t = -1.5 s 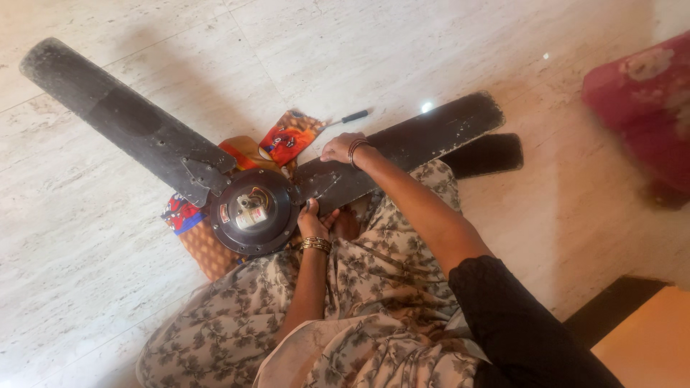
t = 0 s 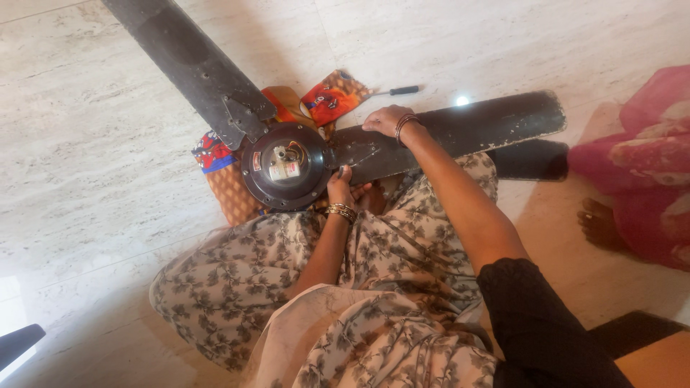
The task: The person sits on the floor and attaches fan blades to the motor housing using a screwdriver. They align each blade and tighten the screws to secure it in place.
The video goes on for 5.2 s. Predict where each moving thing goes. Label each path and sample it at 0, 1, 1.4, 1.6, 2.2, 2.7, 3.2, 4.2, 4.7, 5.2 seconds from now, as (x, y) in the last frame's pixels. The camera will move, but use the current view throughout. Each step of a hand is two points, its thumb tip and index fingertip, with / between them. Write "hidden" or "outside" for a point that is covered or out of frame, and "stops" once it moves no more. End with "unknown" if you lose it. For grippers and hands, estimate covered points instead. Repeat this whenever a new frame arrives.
right hand: (364, 128)/(367, 126) (364, 127)/(367, 124) (352, 116)/(355, 112) (337, 108)/(335, 105) (338, 100)/(333, 98) (335, 101)/(334, 102) (337, 100)/(336, 98) (364, 102)/(363, 101) stops

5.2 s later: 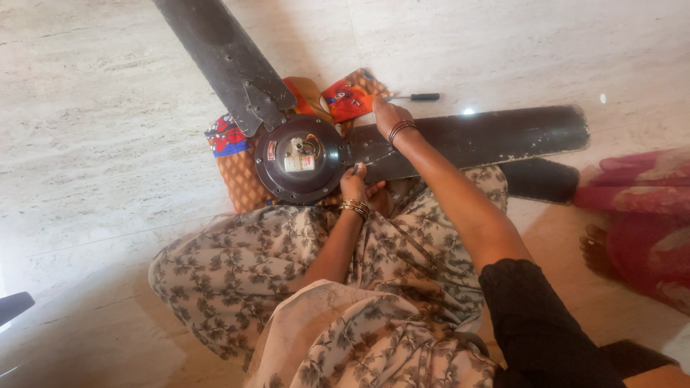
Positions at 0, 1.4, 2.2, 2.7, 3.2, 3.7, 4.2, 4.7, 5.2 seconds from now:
dark brown fan blade with chipped edges: (470, 139) (468, 140) (465, 136) (467, 139) (451, 135) stops
left hand: (361, 162)/(368, 165) (365, 164)/(369, 165) (365, 158)/(370, 162) (366, 161)/(373, 164) (346, 156)/(351, 158) (348, 149)/(351, 153) stops
right hand: (380, 106)/(381, 107) (382, 107)/(382, 106) (363, 126)/(360, 124) (384, 123)/(374, 118) (361, 121)/(350, 116) (362, 121)/(351, 111) (366, 124)/(354, 115) stops

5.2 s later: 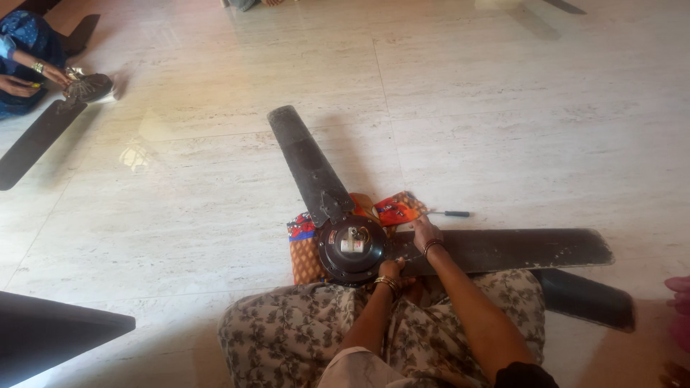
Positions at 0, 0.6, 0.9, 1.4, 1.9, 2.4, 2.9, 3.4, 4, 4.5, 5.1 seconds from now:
left hand: (404, 252)/(406, 257) (403, 251)/(406, 259) (405, 254)/(408, 261) (407, 251)/(410, 260) (418, 261)/(414, 256) (419, 263)/(415, 255) (420, 259)/(418, 258) (417, 268)/(414, 259) (411, 253)/(414, 258) stops
right hand: (420, 232)/(411, 224) (419, 233)/(410, 225) (420, 232)/(412, 226) (430, 198)/(428, 195) (401, 226)/(399, 225) (404, 232)/(402, 229) (405, 233)/(403, 230) (404, 232)/(403, 230) (404, 236)/(402, 231) (400, 239)/(399, 235) (430, 223)/(423, 218)

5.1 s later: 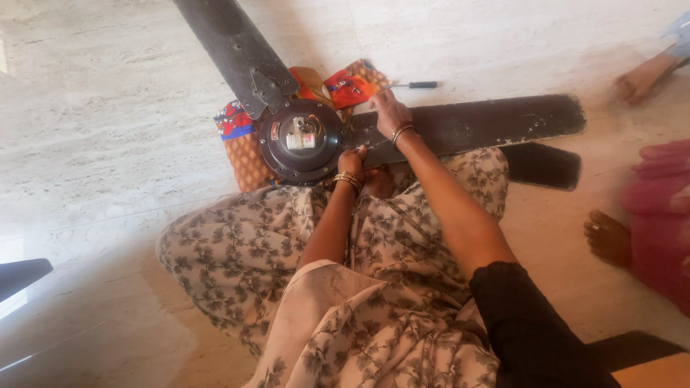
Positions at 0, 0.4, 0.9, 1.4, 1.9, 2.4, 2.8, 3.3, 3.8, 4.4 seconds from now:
dark brown fan blade with chipped edges: (466, 126) (465, 126) (465, 126) (455, 128) (452, 131) stops
left hand: (363, 144)/(365, 150) (362, 144)/(366, 149) (360, 144)/(364, 150) (360, 145)/(359, 149) (360, 150)/(361, 150) (355, 159)/(362, 155) (353, 158)/(362, 155) (355, 157)/(363, 154) (355, 151)/(362, 152) (354, 151)/(362, 151)
right hand: (381, 109)/(373, 104) (382, 111)/(372, 104) (380, 114)/(370, 106) (353, 118)/(352, 114) (344, 129)/(340, 127) (343, 132)/(343, 131) (343, 132)/(344, 132) (343, 134)/(344, 133) stops

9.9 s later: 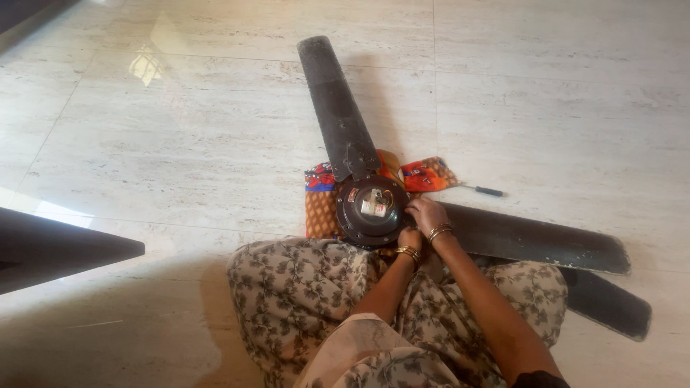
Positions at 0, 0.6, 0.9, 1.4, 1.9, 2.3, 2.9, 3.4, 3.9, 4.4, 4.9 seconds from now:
dark brown fan blade with chipped edges: (513, 236) (515, 239) (513, 239) (514, 238) (512, 238) (510, 234) (511, 239) (515, 240) (516, 241) (539, 248) (537, 246)
left hand: (420, 228)/(419, 229) (417, 229)/(422, 227) (417, 230)/(423, 228) (418, 228)/(421, 228) (420, 227)/(426, 234) (417, 227)/(424, 229) (418, 232)/(424, 233) (420, 231)/(426, 233) (423, 230)/(424, 236) (425, 234)/(427, 239) (427, 235)/(431, 243)
right hand: (408, 210)/(411, 207) (409, 211)/(412, 208) (409, 210)/(413, 207) (411, 211)/(412, 208) (409, 214)/(411, 208) (408, 211)/(411, 207) (412, 213)/(415, 212) (417, 213)/(417, 213) (451, 203)/(449, 196) (470, 209)/(467, 206) (469, 208)/(467, 203)

